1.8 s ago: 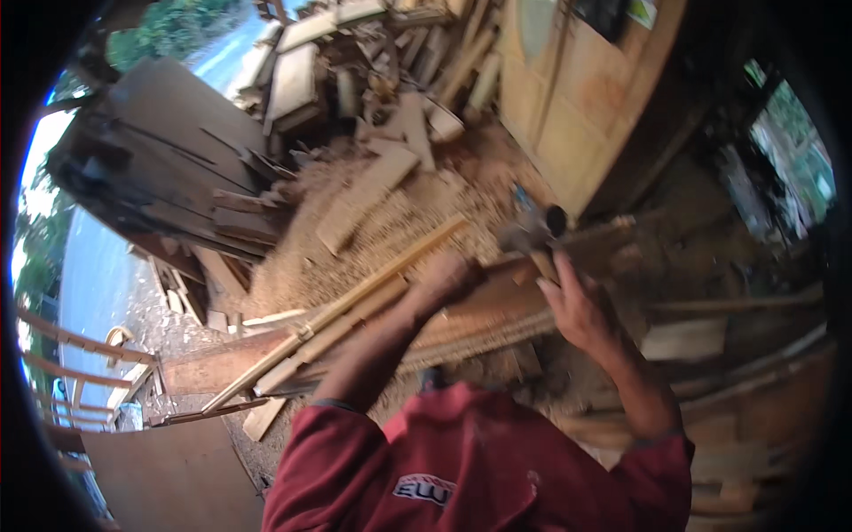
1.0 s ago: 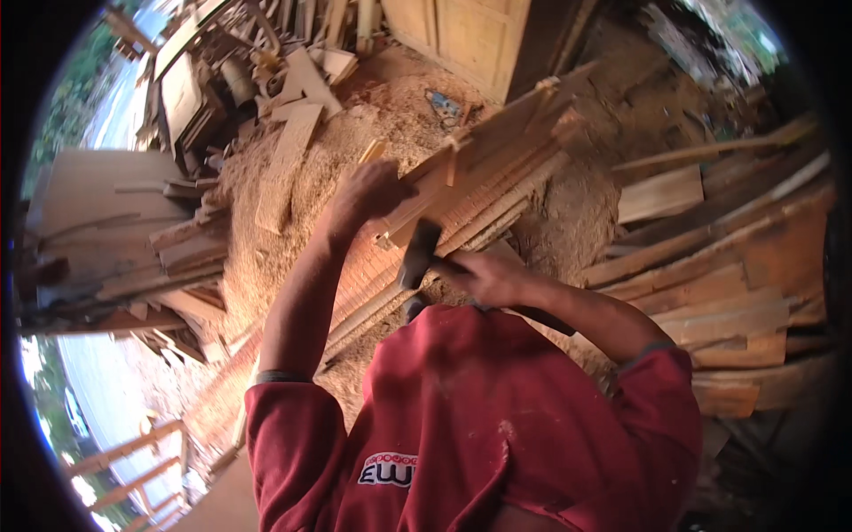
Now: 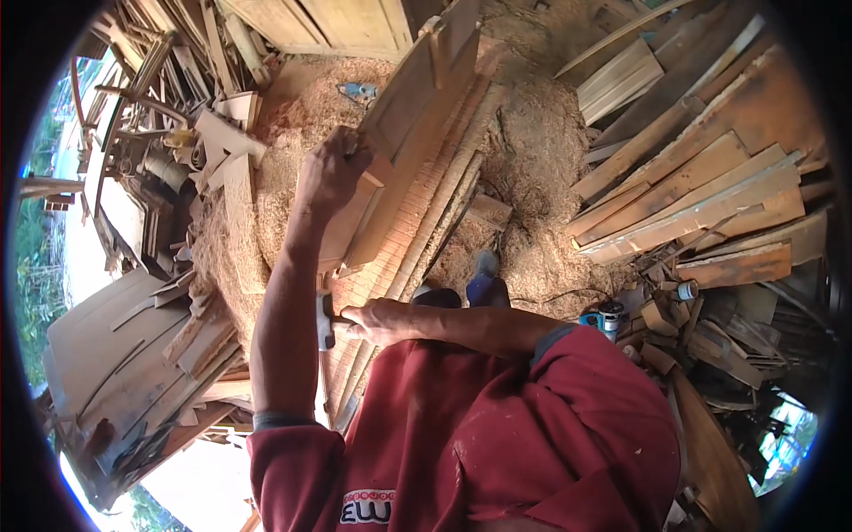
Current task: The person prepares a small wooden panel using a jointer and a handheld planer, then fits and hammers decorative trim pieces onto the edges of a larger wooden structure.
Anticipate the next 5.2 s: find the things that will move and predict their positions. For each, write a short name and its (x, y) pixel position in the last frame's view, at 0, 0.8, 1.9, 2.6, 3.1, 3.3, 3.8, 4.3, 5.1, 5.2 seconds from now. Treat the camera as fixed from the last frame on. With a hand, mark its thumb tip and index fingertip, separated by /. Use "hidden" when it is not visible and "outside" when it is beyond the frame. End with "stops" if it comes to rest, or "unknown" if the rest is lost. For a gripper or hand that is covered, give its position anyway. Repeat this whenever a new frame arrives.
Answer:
short sledgehammer with wooden handle: (333, 323) outside (322, 90) (533, 262) (584, 263) (601, 238) (562, 176) (548, 160) (540, 158) (539, 155)
grooved wooden rail with notches: (316, 362) (316, 362) (316, 362) (316, 362) (316, 362) (316, 362) (316, 362) (325, 361) (339, 356) (341, 362)
small square wooden panel: (346, 219) (356, 204) (363, 213) (357, 211) (325, 234) (325, 223) (350, 245) stops
large wooden panelled door assembly: (402, 133) (413, 119) (406, 145) (415, 119) (383, 122) (390, 123) (407, 133) (419, 138) stops
left hand: (371, 148)/(352, 146) (376, 144)/(361, 140) (365, 164)/(354, 163) (372, 157)/(340, 138) (347, 175)/(320, 149) (340, 173)/(305, 159) (367, 186)/(307, 159) (332, 392)/(315, 389) (348, 385)/(326, 379) (351, 387)/(327, 383)
right hand: (353, 329)/(344, 316) (478, 5)/outside (376, 128)/(365, 105) (535, 289)/(542, 273) (585, 287)/(585, 279) (604, 260)/(605, 251) (581, 194)/(573, 183) (568, 180)/(555, 168) (557, 171)/(548, 163) (555, 170)/(546, 161)

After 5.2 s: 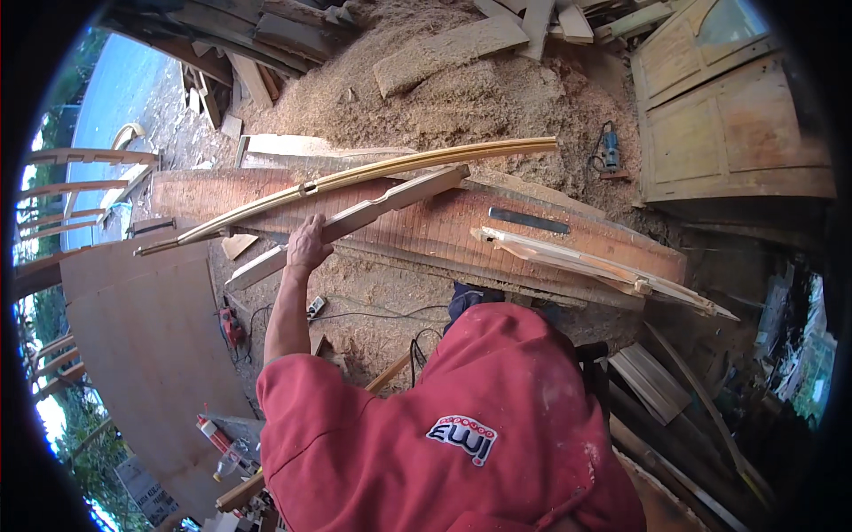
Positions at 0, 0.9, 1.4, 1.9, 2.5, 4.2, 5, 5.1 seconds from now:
short sledgehammer with wooden handle: (592, 354) (612, 367) (597, 372) (596, 370) (699, 365) (749, 326) (711, 315) (725, 320)
grooved wooden rail with notches: (350, 221) (722, 339) (717, 327) (710, 324) (704, 309) (702, 315) (643, 305) (641, 305)
left hand: (329, 245)/(323, 217) (665, 289)/(688, 271) (666, 299)/(688, 281) (659, 301)/(681, 282) (652, 284)/(670, 272) (657, 282)/(668, 269) (555, 245)/(564, 233) (554, 246)/(560, 235)
right hand: (583, 370)/(588, 360) (600, 384)/(605, 379) (581, 388)/(588, 384) (582, 389)/(589, 383) (683, 386)/(696, 372) (741, 347)/(753, 333) (709, 338)/(721, 316) (717, 346)/(731, 324)

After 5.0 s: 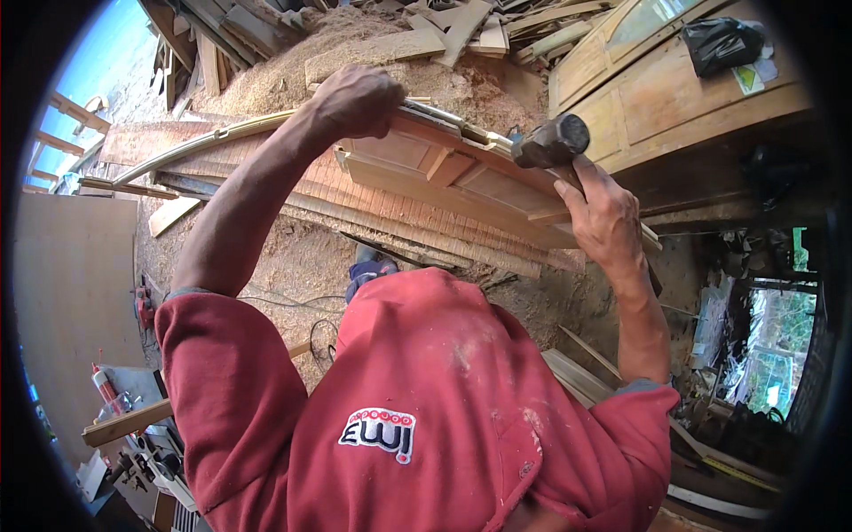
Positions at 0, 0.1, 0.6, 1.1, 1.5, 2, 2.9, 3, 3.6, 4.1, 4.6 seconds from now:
short sledgehammer with wooden handle: (555, 149) (568, 139) (600, 143) (628, 176) (593, 160) (546, 73) (508, 85) (595, 86) (639, 185) (622, 192) (611, 182)
grooved wooden rail with notches: (453, 133) (450, 133) (421, 136) (426, 141) (430, 136) (422, 123) (423, 129) (423, 128) (548, 183) stops
left hand: (376, 116)/(385, 107) (374, 117)/(381, 108) (373, 122)/(372, 118) (380, 123)/(381, 119) (384, 115)/(383, 114) (367, 133)/(374, 109) (362, 131)/(364, 116) (360, 137)/(374, 103) (536, 198)/(531, 176) (541, 193)/(535, 175) (539, 201)/(533, 178)
right hand: (565, 179)/(571, 153) (574, 173)/(581, 146) (583, 182)/(595, 148) (581, 184)/(586, 169) (565, 183)/(570, 160) (539, 123)/(549, 92) (518, 135)/(530, 100) (588, 141)/(605, 109) (636, 218)/(647, 210) (616, 220)/(633, 209) (606, 223)/(619, 218)

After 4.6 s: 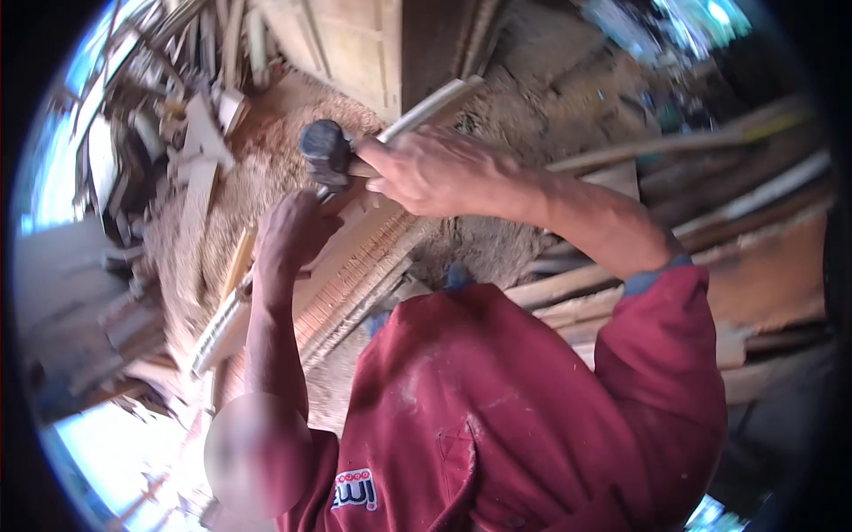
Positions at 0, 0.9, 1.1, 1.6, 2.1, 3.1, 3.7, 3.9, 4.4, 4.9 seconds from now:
short sledgehammer with wooden handle: (332, 156) (447, 281) (439, 303) (446, 311) (456, 314) (468, 314) (472, 299) (474, 299) (477, 323) (424, 238)
grooved wooden rail with notches: (328, 203) (305, 150) (272, 146) (202, 197) (256, 222) (327, 238) (303, 191) (315, 179) (282, 208) (283, 226)
small square wooden panel: hidden (293, 310) (299, 301) (275, 313) hidden hidden hidden (244, 341) (219, 334) (249, 296)
large wooden panelled door assembly: (353, 239) (382, 200) (357, 194) (317, 215) (359, 214) (395, 199) (370, 202) (364, 206) (330, 221) (323, 229)
left hand: (339, 223)/(317, 215) (315, 186)/(294, 175) (282, 205)/(272, 186) (240, 273)/(237, 255) (299, 262)/(282, 236) (326, 240)/(311, 226) (323, 227)/(289, 208) (334, 205)/(304, 194) (269, 307)/(235, 232) (254, 305)/(238, 292)
right hand: (376, 181)/(381, 157) (450, 296)/(454, 285) (444, 319)/(448, 307) (456, 325)/(455, 310) (464, 321)/(467, 319) (471, 320)/(475, 318) (476, 316)/(480, 315) (476, 316)/(480, 317) (474, 341)/(482, 334) (447, 283)/(442, 242)

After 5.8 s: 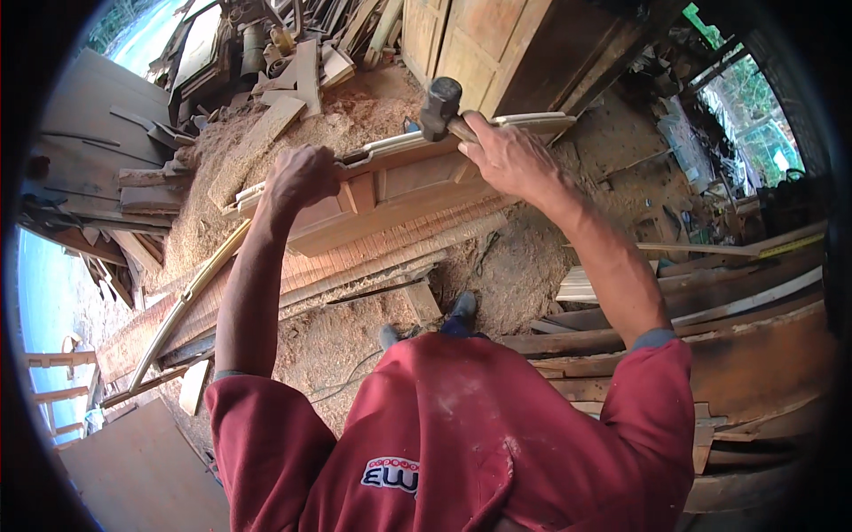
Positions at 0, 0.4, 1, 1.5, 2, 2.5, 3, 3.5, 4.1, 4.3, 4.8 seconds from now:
short sledgehammer with wooden handle: (445, 113) (441, 112) (482, 315) (517, 332) (551, 221) (554, 170) (550, 181) (527, 224) (527, 235) (508, 254) (404, 280)
grooved wooden rail with notches: (382, 152) (382, 150) (395, 144) (406, 147) (456, 134) (483, 131) (482, 119) (499, 48) (253, 67) (140, 190) (222, 313)
left hand: (335, 180)/(324, 175) (334, 178)/(326, 173) (334, 179)/(330, 172) (435, 174)/(420, 103) (494, 156)/(484, 151) (485, 153)/(472, 140) (487, 139)/(472, 126) (485, 72)/(472, 59) outside (187, 82)/(174, 85) (250, 297)/(247, 288)
right hand: (466, 143)/(474, 123) (458, 139)/(467, 121) (479, 319)/(484, 310) (501, 303)/(500, 317) (550, 225)/(543, 240) (554, 170)/(542, 181) (546, 188)/(540, 198) (522, 236)/(529, 240) (528, 251)/(534, 248) (517, 265)/(525, 262) (425, 293)/(436, 286)

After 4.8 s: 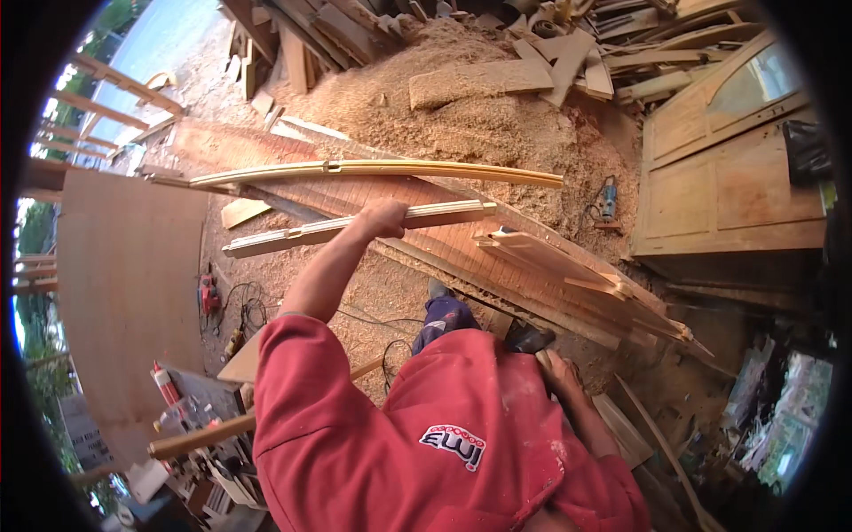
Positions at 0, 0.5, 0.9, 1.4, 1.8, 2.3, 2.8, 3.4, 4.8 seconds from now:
short sledgehammer with wooden handle: (535, 343) (424, 258) (417, 240) (428, 233) (428, 233) (428, 233) (428, 233) hidden hidden
grooved wooden rail with notches: (359, 226) (364, 192) (374, 174) (382, 201) stops
small square wooden panel: (519, 246) (519, 246) (519, 246) (540, 250) (558, 253) (527, 246) (449, 276) (407, 212) (487, 253)
large wooden panelled door assembly: (586, 286) (586, 286) (586, 286) (593, 292) (585, 286) (598, 300) (592, 288) (599, 281) (596, 282)
left hand: (396, 232)/(398, 220) (410, 200)/(414, 190) (431, 209)/(442, 185) (554, 278)/(574, 245) (556, 265)/(553, 259) (523, 245)/(519, 230) (445, 260)/(441, 256) (384, 199)/(385, 205) (591, 281)/(597, 264)
right hand: (538, 363)/(545, 360) (435, 282)/(441, 267) (434, 252)/(437, 241) (525, 311)/(535, 295) (591, 292)/(611, 277) (611, 291)/(624, 283) (628, 308)/(641, 291) (633, 308)/(645, 297) (673, 337)/(689, 323)

